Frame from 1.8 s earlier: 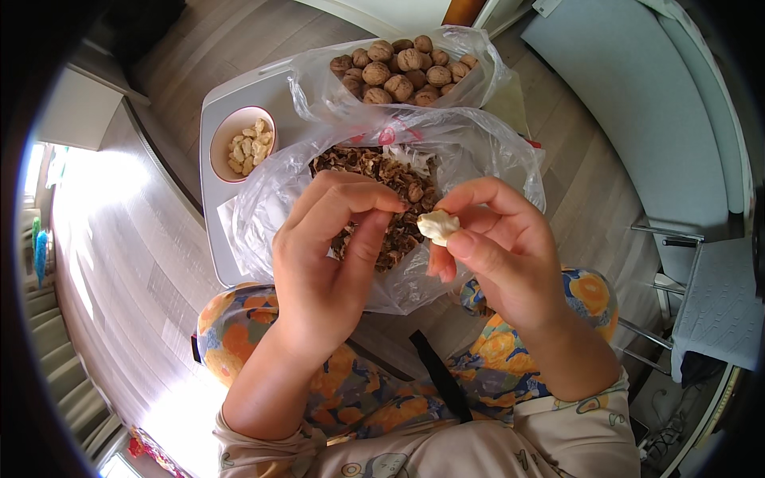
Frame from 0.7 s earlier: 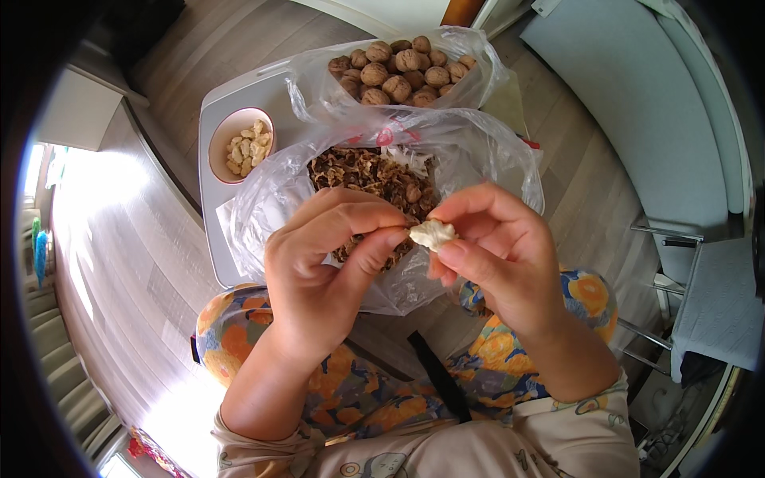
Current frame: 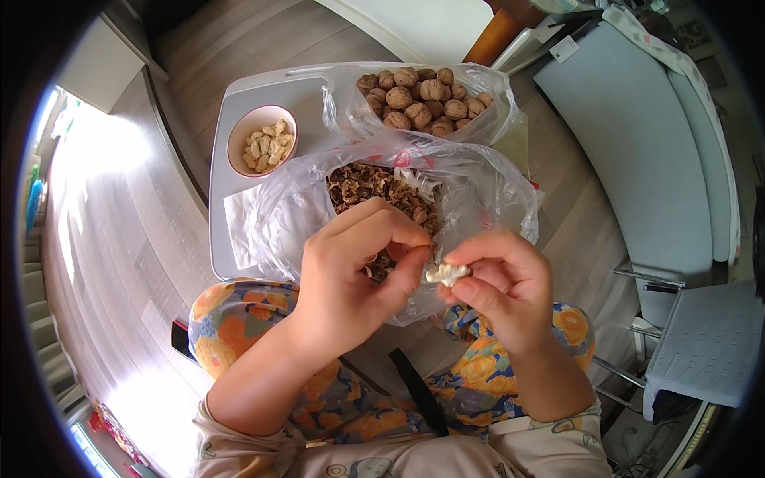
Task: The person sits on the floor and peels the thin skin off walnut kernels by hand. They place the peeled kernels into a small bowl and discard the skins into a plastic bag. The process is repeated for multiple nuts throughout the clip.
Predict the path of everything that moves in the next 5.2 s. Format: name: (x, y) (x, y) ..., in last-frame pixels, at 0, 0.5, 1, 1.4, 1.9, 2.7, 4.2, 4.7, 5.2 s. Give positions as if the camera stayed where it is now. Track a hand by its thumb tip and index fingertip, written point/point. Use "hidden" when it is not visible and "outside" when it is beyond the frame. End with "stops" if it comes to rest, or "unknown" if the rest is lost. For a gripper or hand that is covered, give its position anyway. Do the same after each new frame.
partly peeled walnut kernel: (447, 274) (454, 269) (457, 263) (454, 266) (460, 263) (454, 264) (453, 263) (443, 269) (458, 257)
left hand: (415, 253)/(413, 244) (432, 259)/(423, 240) (426, 263)/(423, 252) (415, 254)/(413, 252) (422, 265)/(428, 252) (421, 261)/(421, 250) (418, 264)/(421, 253) (406, 263)/(417, 258) (410, 257)/(404, 260)
right hand: (456, 289)/(455, 251) (465, 273)/(470, 257) (455, 282)/(461, 239) (458, 285)/(457, 246) (461, 278)/(464, 242) (454, 278)/(458, 245) (458, 273)/(460, 247) (455, 278)/(450, 253) (460, 272)/(466, 239)

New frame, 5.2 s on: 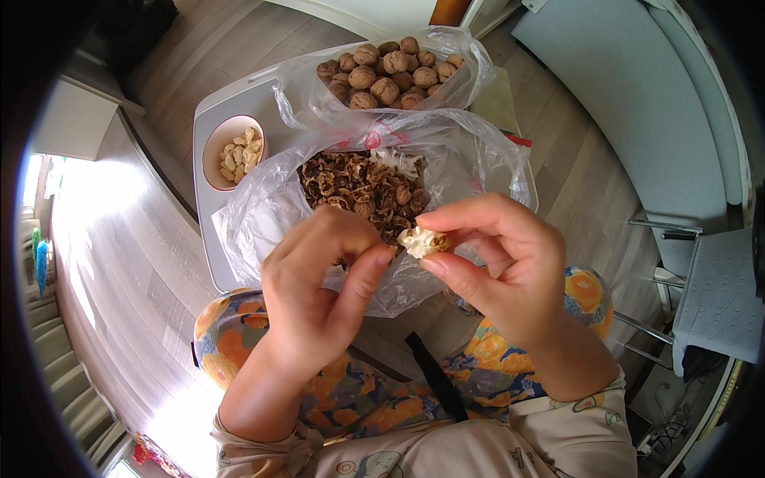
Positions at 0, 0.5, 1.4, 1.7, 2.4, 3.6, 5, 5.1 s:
partly peeled walnut kernel: (422, 241) (420, 238) (419, 231) (414, 237) (395, 233) (415, 234) (412, 251) (408, 253)
left hand: (373, 248)/(366, 253) (384, 244)/(382, 244) (373, 244)/(366, 243) (382, 246)/(378, 241) (375, 247)/(370, 250) (377, 241)/(366, 235) (372, 246)/(375, 246) (369, 246)/(370, 247)
right hand: (428, 257)/(426, 219) (423, 252)/(428, 224) (419, 258)/(431, 210) (417, 254)/(423, 224) (411, 259)/(408, 227) (423, 250)/(429, 226) (430, 260)/(422, 239) (428, 262)/(420, 244)

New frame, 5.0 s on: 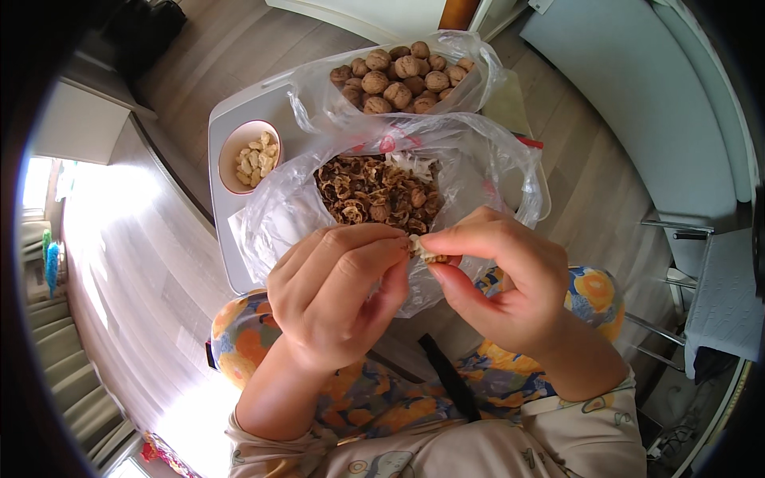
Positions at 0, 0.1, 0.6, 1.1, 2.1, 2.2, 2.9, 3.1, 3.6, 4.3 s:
partly peeled walnut kernel: (427, 251) (423, 253) (422, 255) (437, 253) (433, 254) (433, 254) (431, 261) (430, 262) (429, 269) (425, 248)
left hand: (389, 247)/(392, 247) (386, 247)/(387, 247) (412, 271)/(392, 244) (411, 266)/(401, 253) (398, 257)/(397, 249) (396, 257)/(397, 249) (395, 258)/(395, 250) stops
right hand: (444, 260)/(436, 239) (442, 262)/(435, 244) (441, 269)/(436, 240) (450, 264)/(445, 226) (439, 279)/(442, 241) (439, 279)/(442, 241) (444, 272)/(439, 239) (441, 265)/(437, 242) (440, 275)/(433, 253) (445, 264)/(443, 258)

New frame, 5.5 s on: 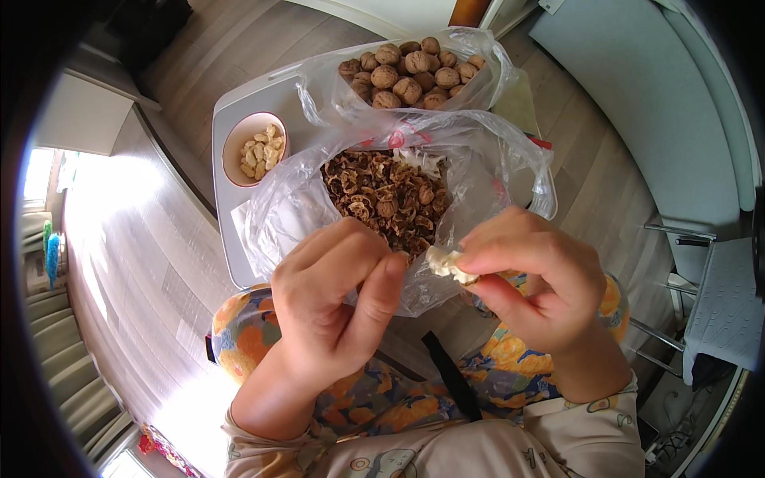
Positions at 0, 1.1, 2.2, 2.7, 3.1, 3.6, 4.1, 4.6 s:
partly peeled walnut kernel: (449, 265) (437, 260) (469, 253) (446, 248) (448, 253) (440, 254) (438, 248) (433, 242)
left hand: (387, 266)/(382, 272) (397, 265)/(395, 266) (407, 276)/(397, 272) (383, 256)/(384, 270) (411, 258)/(404, 248) (406, 252)/(397, 249) (401, 250)/(397, 241) (402, 247)/(395, 242)
right hand: (465, 279)/(467, 259) (439, 281)/(448, 250) (482, 231)/(470, 222) (453, 268)/(455, 230) (445, 277)/(455, 239) (439, 281)/(450, 244) (450, 270)/(455, 240) (439, 262)/(443, 236)

